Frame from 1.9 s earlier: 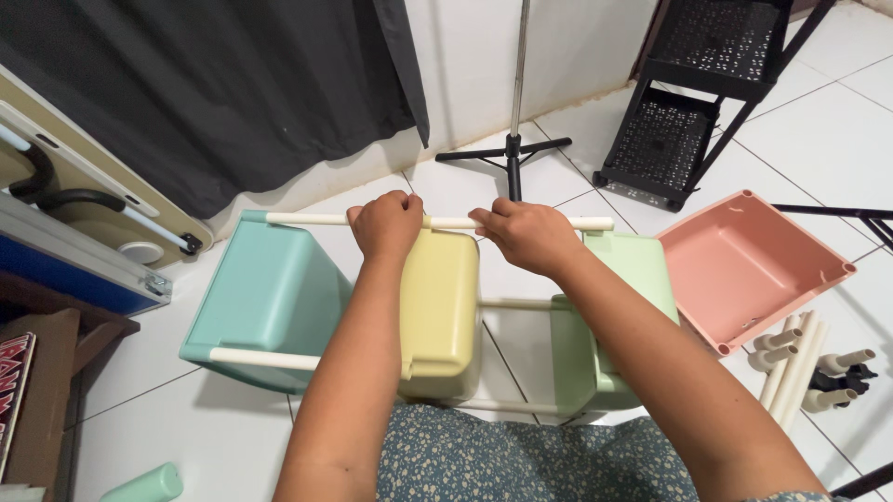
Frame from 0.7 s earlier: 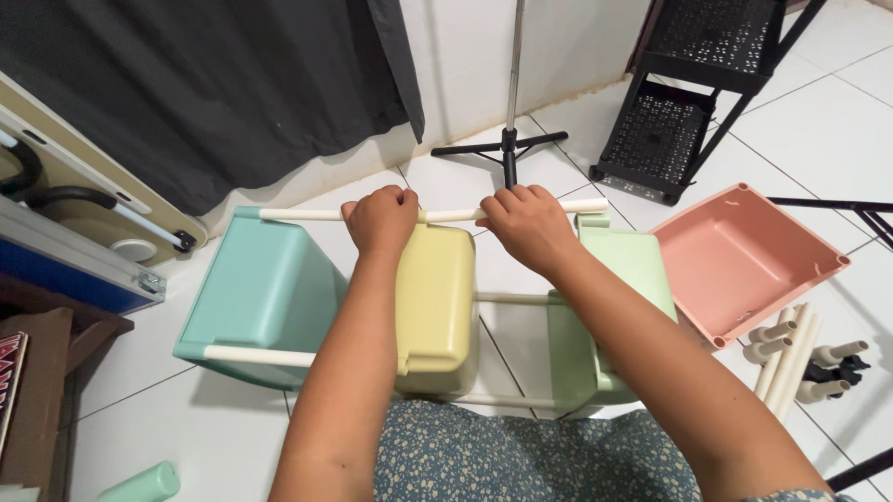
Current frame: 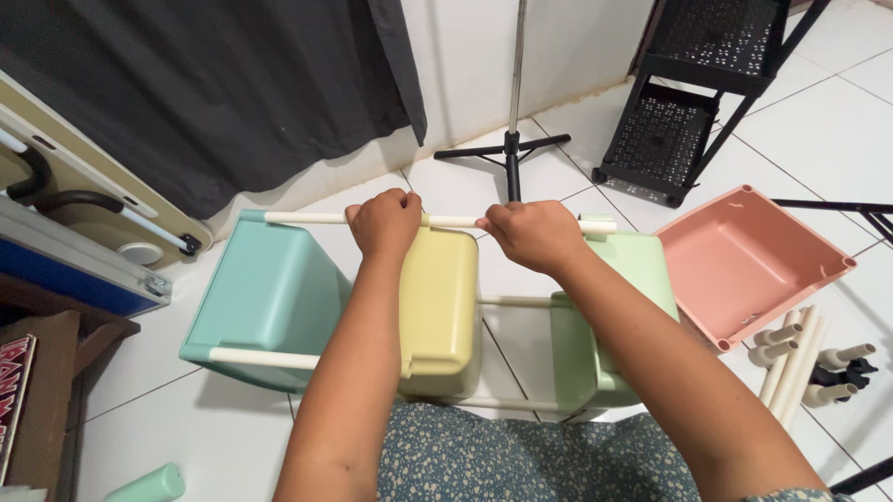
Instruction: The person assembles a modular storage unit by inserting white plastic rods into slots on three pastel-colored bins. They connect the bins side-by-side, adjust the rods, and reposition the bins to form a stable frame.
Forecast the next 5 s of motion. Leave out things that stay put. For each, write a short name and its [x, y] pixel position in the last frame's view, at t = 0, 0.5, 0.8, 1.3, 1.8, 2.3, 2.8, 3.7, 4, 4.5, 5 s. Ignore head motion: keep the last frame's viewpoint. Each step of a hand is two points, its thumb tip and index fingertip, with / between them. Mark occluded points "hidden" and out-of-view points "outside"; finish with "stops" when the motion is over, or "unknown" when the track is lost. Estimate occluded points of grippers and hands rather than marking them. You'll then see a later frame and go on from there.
white plastic rod: [523, 224] [529, 222] [527, 214] [505, 209] [498, 210] [495, 201] [499, 199] [506, 182] [505, 175] [499, 185] [578, 179]
right hand: [480, 222]/[498, 224] [490, 221]/[509, 222] [490, 218]/[504, 214] [514, 223]/[482, 212] [509, 227]/[487, 227] [510, 229]/[487, 224] [506, 227]/[493, 220] [503, 214]/[498, 208] [509, 212]/[496, 204] [505, 225]/[496, 217] [565, 219]/[554, 205]

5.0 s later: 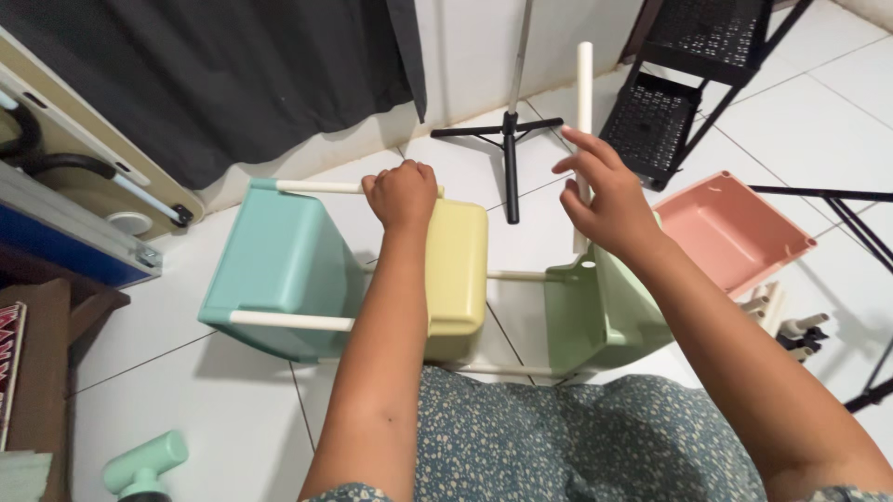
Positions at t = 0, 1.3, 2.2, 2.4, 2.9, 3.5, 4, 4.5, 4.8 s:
pastel three-bin storage rack: [441, 279] [429, 276] [429, 276] [429, 276] [429, 276] [429, 276] [429, 276] [426, 270] [427, 268]
white plastic rod: [583, 149] [812, 262] [782, 308] [775, 335] [760, 343] [742, 324] stops
left hand: [419, 164]/[416, 180] [811, 330]/[794, 329] [747, 363]/[747, 346] [741, 370]/[745, 352] [742, 379]/[747, 352] [777, 356]/[791, 333] [745, 319]/[749, 287] [528, 283]/[521, 250] [447, 228]/[433, 210]
right hand: [569, 187]/[560, 173] [839, 291]/[827, 261] [765, 343]/[775, 339] [772, 365]/[787, 360] [759, 375]/[781, 366] [803, 351]/[809, 330] [749, 303]/[752, 274] [556, 268]/[596, 230] [563, 274]/[581, 235]

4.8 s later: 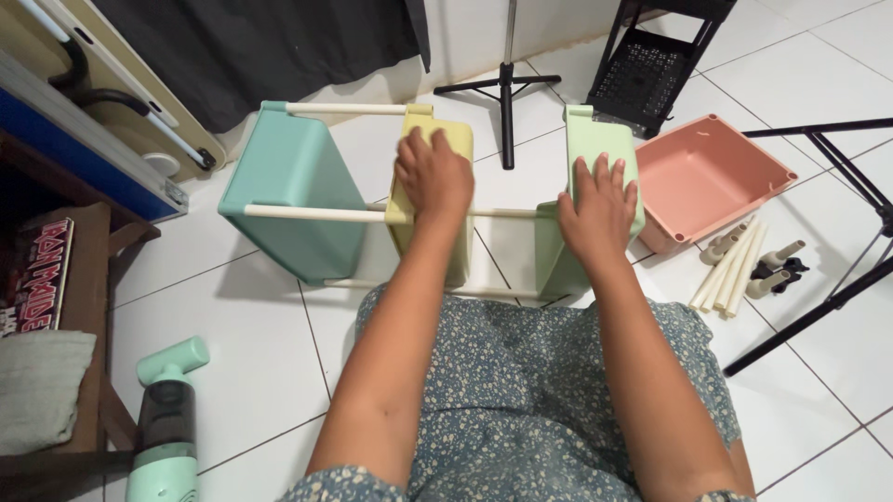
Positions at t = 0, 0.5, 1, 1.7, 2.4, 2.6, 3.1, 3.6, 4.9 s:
pastel three-bin storage rack: [433, 199] [434, 191] [433, 174] [439, 180] [441, 184] [440, 183] [442, 155] [444, 154] [433, 189]
left hand: [450, 152]/[437, 134] [422, 138]/[400, 154] [412, 165]/[404, 170] [419, 158]/[402, 159] [461, 201]/[449, 203] [457, 204]/[444, 204] [457, 215]/[443, 206] [459, 204]/[429, 172] [583, 200]/[568, 189]
right hand: [562, 196]/[581, 159] [561, 199]/[573, 165] [552, 210]/[563, 181] [555, 232]/[563, 229] [551, 218]/[589, 206] [557, 216]/[586, 208] [559, 229]/[585, 214] [558, 232]/[575, 214] [586, 218]/[608, 211]

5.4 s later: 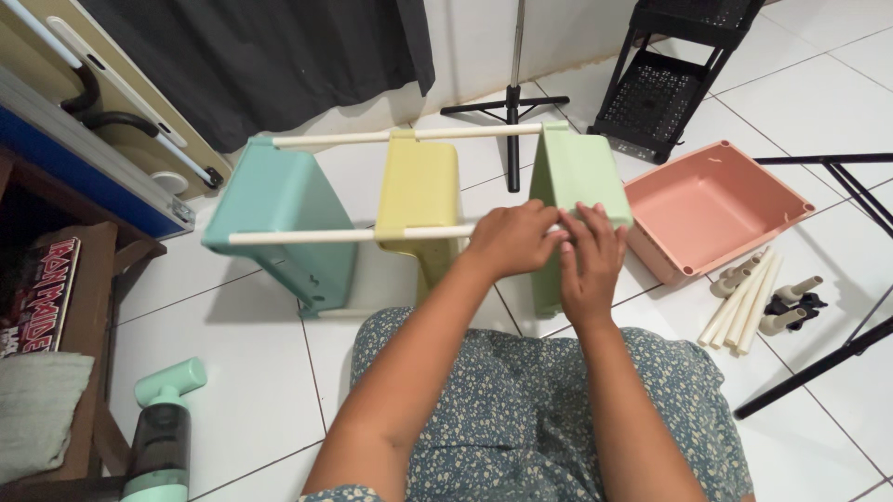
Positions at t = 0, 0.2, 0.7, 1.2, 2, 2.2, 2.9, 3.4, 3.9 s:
left hand: [560, 237]/[554, 223] [543, 237]/[531, 227] [547, 240]/[532, 229] [559, 244]/[543, 233] [558, 245]/[540, 231] stops
right hand: [565, 243]/[563, 215] [544, 247]/[545, 218] [538, 254]/[545, 223] [551, 245]/[555, 219] [549, 251]/[552, 222] stops

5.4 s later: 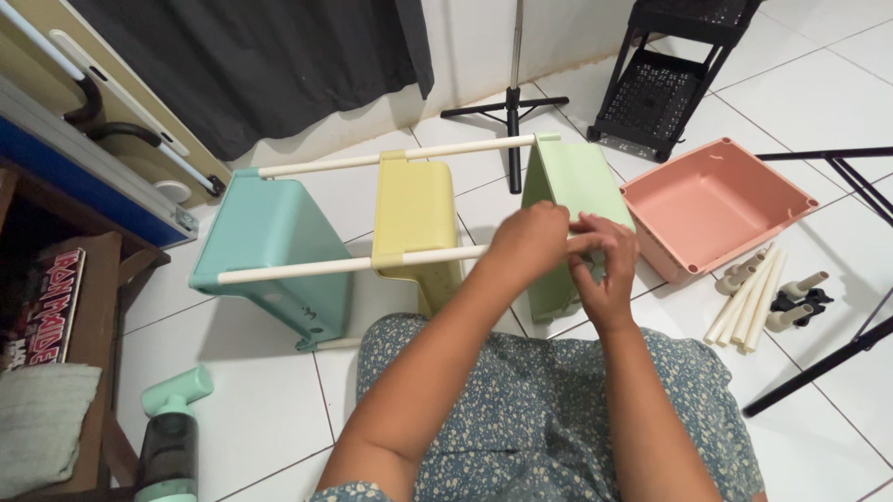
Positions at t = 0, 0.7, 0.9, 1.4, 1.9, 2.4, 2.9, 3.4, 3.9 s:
left hand: [603, 243]/[564, 235] [537, 127]/[524, 126] [532, 131]/[522, 130] [527, 134]/[521, 131] [535, 147]/[530, 132] [531, 142]/[533, 133] [531, 144]/[532, 133] [533, 143]/[539, 128] [535, 143]/[539, 130]
right hand: [570, 256]/[583, 222] [570, 239]/[570, 225] [593, 214]/[584, 201] [539, 131]/[533, 118] [548, 134]/[544, 121] stops

